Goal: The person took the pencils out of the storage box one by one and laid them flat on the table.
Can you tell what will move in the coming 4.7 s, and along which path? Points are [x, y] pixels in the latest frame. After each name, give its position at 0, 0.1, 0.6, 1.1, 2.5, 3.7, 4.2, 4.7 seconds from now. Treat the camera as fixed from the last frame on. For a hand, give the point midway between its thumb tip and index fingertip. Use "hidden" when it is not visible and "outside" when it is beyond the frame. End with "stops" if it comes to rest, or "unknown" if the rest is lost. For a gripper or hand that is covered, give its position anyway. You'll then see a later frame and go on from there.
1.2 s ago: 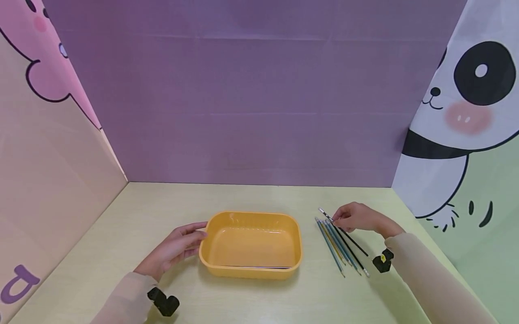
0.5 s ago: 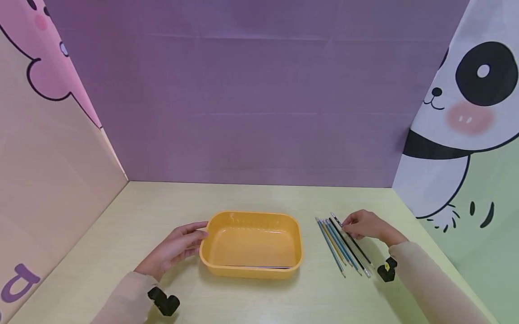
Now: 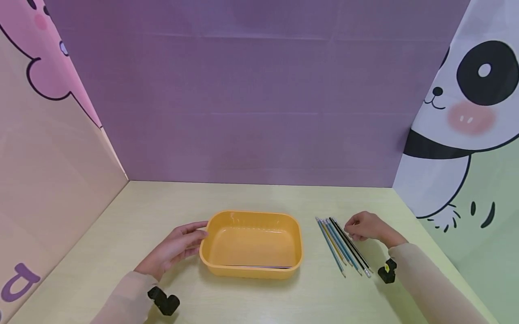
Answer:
right hand: [336, 229] [336, 228] [333, 224] [327, 218] [299, 209] [261, 219] [247, 224] [238, 232]

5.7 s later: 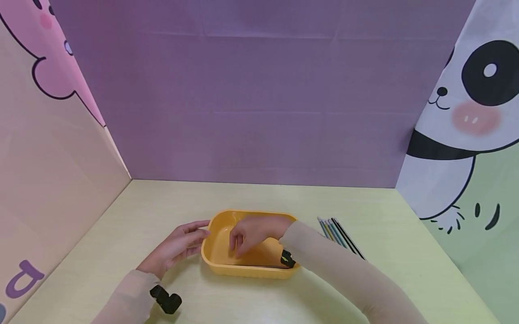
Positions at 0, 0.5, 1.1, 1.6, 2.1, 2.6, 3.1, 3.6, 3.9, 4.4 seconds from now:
dark blue striped pencil: [259, 265] [259, 265] [258, 265] [257, 262] [257, 248] [260, 240] [266, 233] [278, 226] [286, 224] [303, 226]
right hand: [229, 251] [230, 260] [233, 264] [230, 259] [231, 245] [234, 236] [240, 229] [253, 220] [261, 217] [275, 215]

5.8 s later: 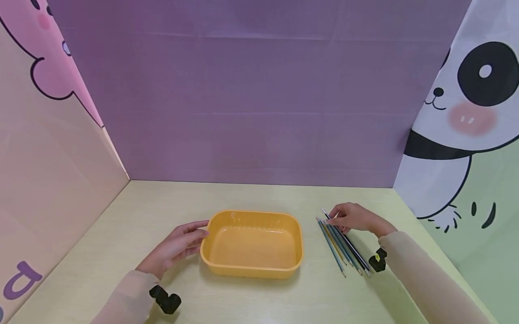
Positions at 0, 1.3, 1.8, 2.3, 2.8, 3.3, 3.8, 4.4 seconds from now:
right hand: [319, 220] [326, 222] [324, 219] [321, 217] [317, 214] [311, 211] [302, 210] [290, 210]

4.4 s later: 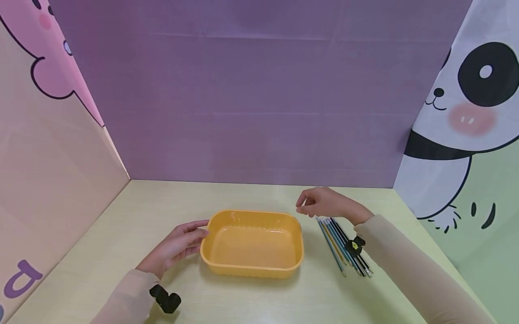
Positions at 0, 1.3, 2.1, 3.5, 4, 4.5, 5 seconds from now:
yellow pencil: hidden hidden hidden hidden [255, 265] [251, 259] [251, 246]
right hand: [290, 210] [249, 220] [232, 238] [234, 262] [238, 258] [233, 257] [232, 244]

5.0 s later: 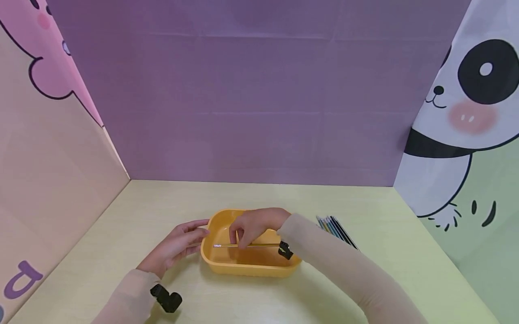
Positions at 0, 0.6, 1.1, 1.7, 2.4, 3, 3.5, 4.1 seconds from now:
yellow pencil: [251, 246] [255, 236] [267, 227] [286, 222] [311, 223] [322, 230] [327, 237] [328, 246]
right hand: [232, 244] [236, 234] [247, 223] [265, 216] [290, 213] [302, 216] [309, 223] [312, 230]

